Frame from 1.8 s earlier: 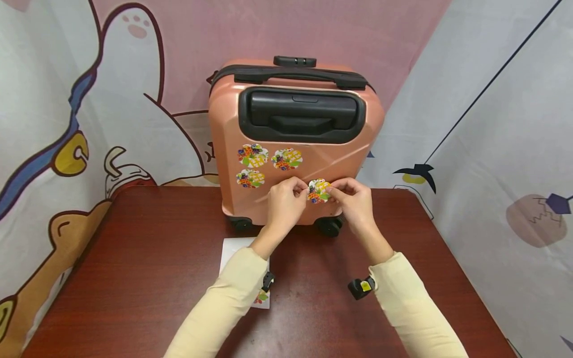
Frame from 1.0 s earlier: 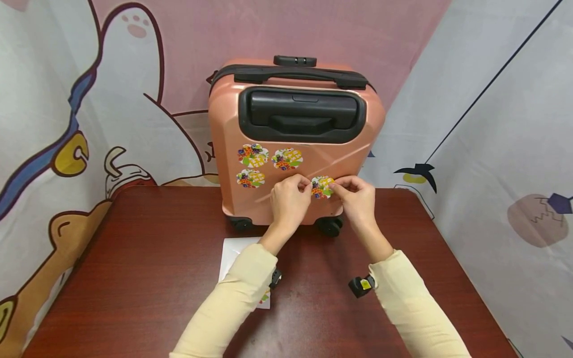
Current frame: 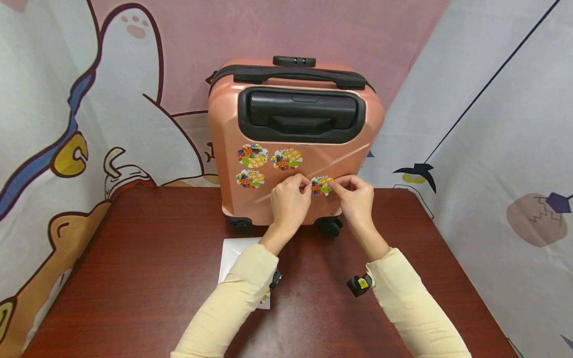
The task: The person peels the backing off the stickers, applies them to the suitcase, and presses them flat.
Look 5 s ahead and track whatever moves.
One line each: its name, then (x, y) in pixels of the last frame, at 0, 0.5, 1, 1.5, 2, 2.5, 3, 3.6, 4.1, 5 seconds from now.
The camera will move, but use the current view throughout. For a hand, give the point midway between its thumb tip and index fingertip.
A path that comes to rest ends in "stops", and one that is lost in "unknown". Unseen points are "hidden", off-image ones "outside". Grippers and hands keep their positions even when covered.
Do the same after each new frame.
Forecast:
right hand: (338, 182) (338, 182) (339, 183) (339, 185) (332, 188) (328, 185) (325, 183) (328, 180) (325, 190) (329, 189)

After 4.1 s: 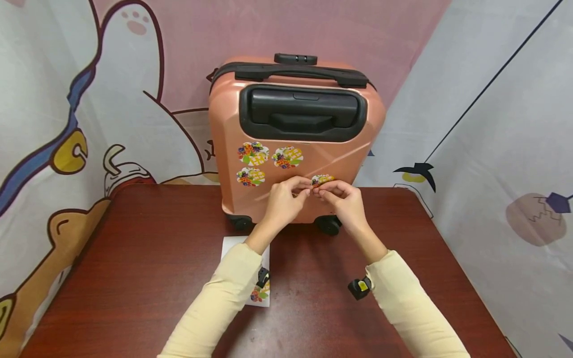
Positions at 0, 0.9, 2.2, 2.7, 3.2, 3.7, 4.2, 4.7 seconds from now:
right hand: (326, 188) (329, 188) (329, 181) (330, 178) (329, 186) (339, 179) (337, 188) (340, 182)

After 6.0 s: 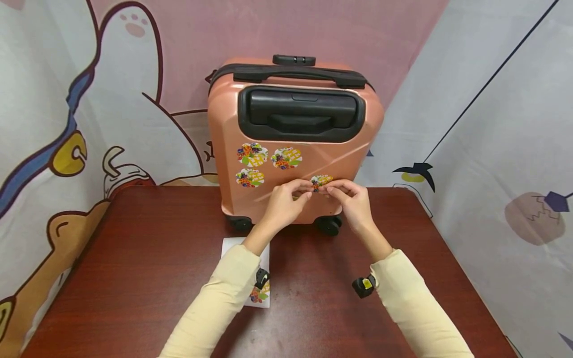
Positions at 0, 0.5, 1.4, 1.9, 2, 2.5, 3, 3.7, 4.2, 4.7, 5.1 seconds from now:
left hand: (319, 188) (319, 189) (306, 198) (293, 206) (290, 208) (274, 216) (260, 229) (242, 243) (228, 255) (223, 270) (226, 279)
right hand: (333, 185) (340, 178) (332, 200) (317, 214) (314, 217) (299, 231) (289, 244) (279, 255) (277, 264) (278, 272) (275, 276)

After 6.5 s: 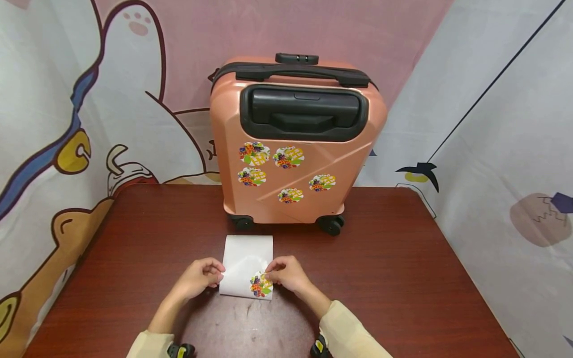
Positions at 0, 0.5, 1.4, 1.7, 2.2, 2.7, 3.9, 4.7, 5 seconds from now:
colorful fruit sticker: (261, 284) (262, 285) (260, 291) (260, 291) (263, 285) (266, 277) (271, 264) (283, 247) (288, 241)
left hand: (229, 276) (229, 276) (229, 279) (228, 279) (226, 279) (231, 272) (265, 265) (278, 249) (283, 243)
right hand: (271, 276) (273, 277) (273, 283) (273, 284) (277, 280) (280, 271) (286, 261) (297, 245) (302, 239)

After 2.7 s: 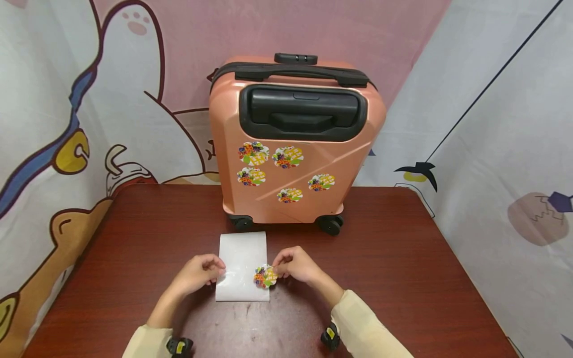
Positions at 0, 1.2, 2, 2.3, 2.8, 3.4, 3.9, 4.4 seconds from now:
colorful fruit sticker: (265, 276) (270, 264) (283, 247) (287, 241) (292, 233) (298, 221) (304, 214) (310, 209)
left hand: (230, 271) (264, 265) (277, 249) (283, 243) (287, 233) (293, 221) (300, 214) (306, 208)
right hand: (279, 271) (286, 260) (296, 245) (302, 239) (306, 231) (312, 220) (318, 213) (325, 207)

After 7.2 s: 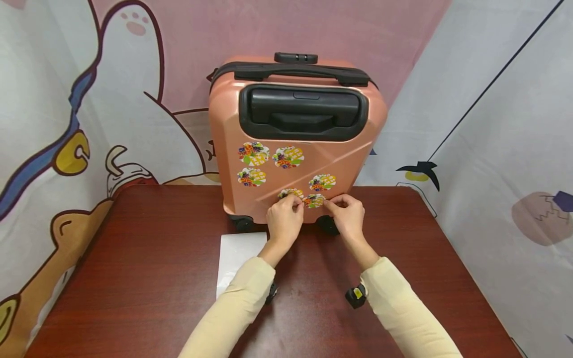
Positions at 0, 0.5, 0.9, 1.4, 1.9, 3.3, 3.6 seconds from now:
right hand: (332, 202) (325, 206) (323, 206) (322, 199) (320, 209) stops

